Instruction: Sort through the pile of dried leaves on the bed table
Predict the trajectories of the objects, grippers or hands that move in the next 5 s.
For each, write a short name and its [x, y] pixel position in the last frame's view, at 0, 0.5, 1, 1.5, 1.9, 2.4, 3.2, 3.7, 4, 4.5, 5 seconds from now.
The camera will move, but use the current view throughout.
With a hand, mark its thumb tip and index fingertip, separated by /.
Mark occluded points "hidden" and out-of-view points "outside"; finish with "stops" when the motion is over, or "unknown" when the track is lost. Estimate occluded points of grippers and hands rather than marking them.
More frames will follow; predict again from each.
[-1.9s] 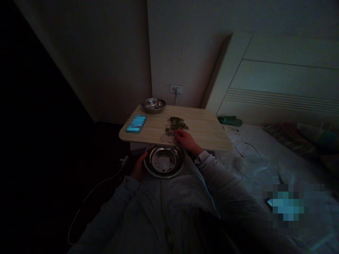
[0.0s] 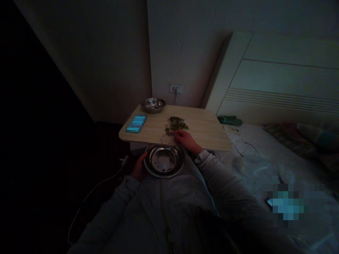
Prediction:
clear plastic scraper: [167, 138] [167, 138] [167, 138] [167, 138] [173, 132] [170, 140] [187, 136] [191, 132] [191, 130] [194, 129] [198, 125]
right hand: [175, 138]/[171, 135] [175, 138]/[171, 136] [175, 138]/[171, 135] [175, 139]/[171, 136] [178, 135]/[177, 132] [174, 141]/[173, 139] [192, 139]/[192, 137] [196, 133]/[196, 132] [196, 131]/[197, 132] [201, 124]/[202, 127] [200, 131]/[199, 123]

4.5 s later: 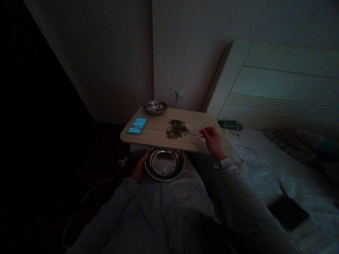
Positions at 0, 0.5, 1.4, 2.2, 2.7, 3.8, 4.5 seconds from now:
clear plastic scraper: [194, 133] [199, 129] [188, 135] [189, 138] [188, 135] [173, 129] [171, 133]
right hand: [201, 128]/[203, 131] [201, 135]/[200, 127] [194, 135]/[188, 133] [195, 137]/[189, 135] [192, 138]/[190, 134] [177, 132]/[174, 128] [176, 135]/[174, 132]

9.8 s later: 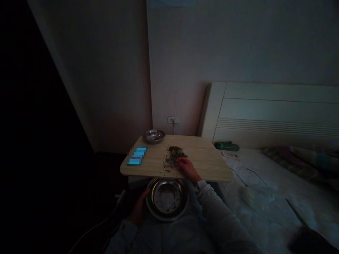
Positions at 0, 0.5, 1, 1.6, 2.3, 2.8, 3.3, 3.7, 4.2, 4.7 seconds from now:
clear plastic scraper: [170, 162] [169, 165] [167, 167] [164, 166] [163, 170] [183, 170] [171, 158] [168, 162] stops
right hand: [177, 164]/[175, 162] [175, 168]/[172, 166] [172, 168]/[171, 167] [170, 168]/[168, 165] [168, 171]/[168, 169] [189, 173]/[187, 170] [176, 159]/[175, 159] [175, 164]/[173, 163] stops

